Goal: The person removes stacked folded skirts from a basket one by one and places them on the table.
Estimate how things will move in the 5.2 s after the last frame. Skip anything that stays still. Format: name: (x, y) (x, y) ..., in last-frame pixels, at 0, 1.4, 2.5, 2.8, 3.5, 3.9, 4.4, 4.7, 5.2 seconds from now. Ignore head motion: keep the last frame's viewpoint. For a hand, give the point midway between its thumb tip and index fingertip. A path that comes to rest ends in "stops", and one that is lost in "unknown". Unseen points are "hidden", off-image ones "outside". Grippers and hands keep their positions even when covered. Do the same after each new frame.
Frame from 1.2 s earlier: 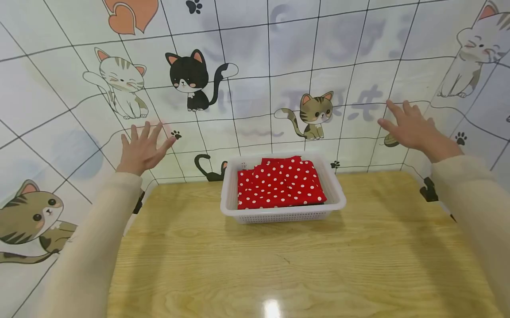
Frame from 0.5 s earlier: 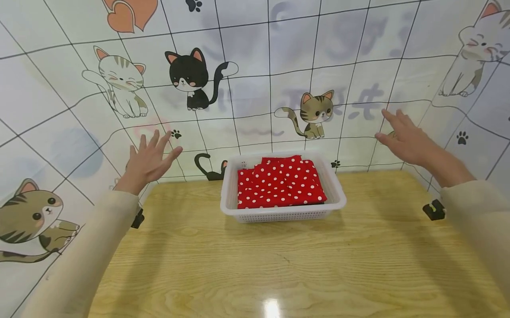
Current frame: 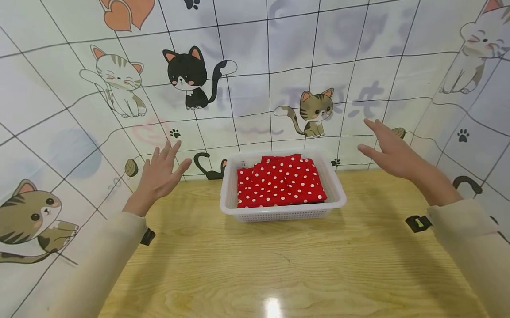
left hand: (187, 151) (249, 172) (245, 168) (249, 170) (252, 176) (252, 178) (257, 182) stops
right hand: (365, 132) (317, 166) (308, 175) (306, 175) (306, 175) (311, 171) stops

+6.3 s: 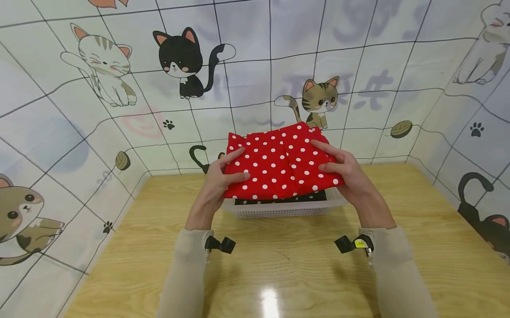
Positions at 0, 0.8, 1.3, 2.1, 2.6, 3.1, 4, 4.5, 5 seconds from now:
red polka-dot skirt: (281, 164) (277, 167) (274, 167) (256, 170) (249, 175) (213, 178) (163, 190) (160, 205) (176, 205)
left hand: (249, 160) (245, 159) (241, 158) (227, 158) (221, 165) (188, 170) (141, 180) (145, 194) (161, 196)
right hand: (316, 152) (313, 155) (309, 156) (296, 161) (286, 166) (252, 174) (199, 184) (194, 202) (211, 206)

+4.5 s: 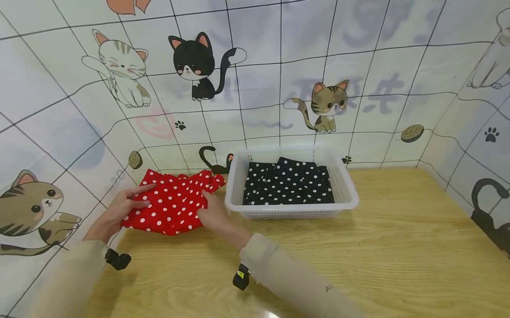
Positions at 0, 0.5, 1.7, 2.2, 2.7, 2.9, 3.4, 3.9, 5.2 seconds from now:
red polka-dot skirt: (174, 202) (188, 202) stops
left hand: (157, 192) (171, 195) (173, 187) (197, 168) (230, 160) (237, 157) (251, 161) (257, 168) (268, 181)
right hand: (203, 201) (219, 206) (205, 221) (220, 195) (294, 167) (314, 160) (328, 164) (320, 172) (320, 173)

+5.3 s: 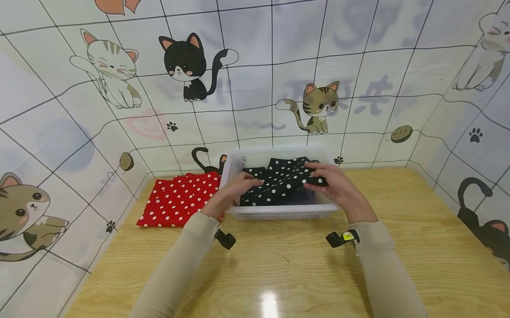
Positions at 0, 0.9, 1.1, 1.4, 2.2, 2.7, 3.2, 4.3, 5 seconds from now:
black polka-dot skirt: (281, 179) (281, 174) (280, 174) (279, 173) (275, 170) (275, 165) (275, 164) (270, 160) (270, 160)
left hand: (261, 182) (255, 176) (251, 173) (252, 174) (245, 167) (243, 163) (243, 163) (238, 159) (237, 158)
right hand: (313, 170) (317, 163) (313, 165) (313, 164) (315, 161) (316, 158) (317, 155) stops

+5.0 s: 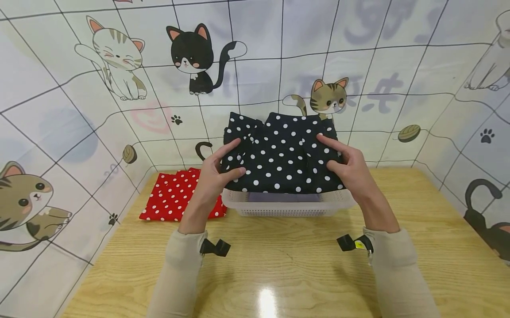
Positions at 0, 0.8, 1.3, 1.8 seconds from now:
black polka-dot skirt: (281, 155) (290, 157) (300, 156) (320, 163)
left hand: (244, 153) (252, 156) (261, 157) (281, 164)
right hand: (326, 149) (334, 149) (345, 148) (362, 154)

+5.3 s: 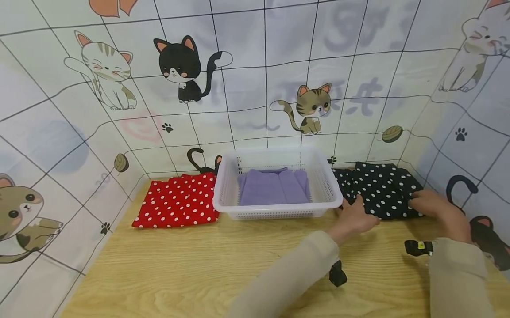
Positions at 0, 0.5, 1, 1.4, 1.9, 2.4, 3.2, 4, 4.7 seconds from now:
left hand: (374, 207) (392, 198) (303, 166) (260, 161) (257, 165) (255, 173) (257, 176) (261, 176) (266, 185)

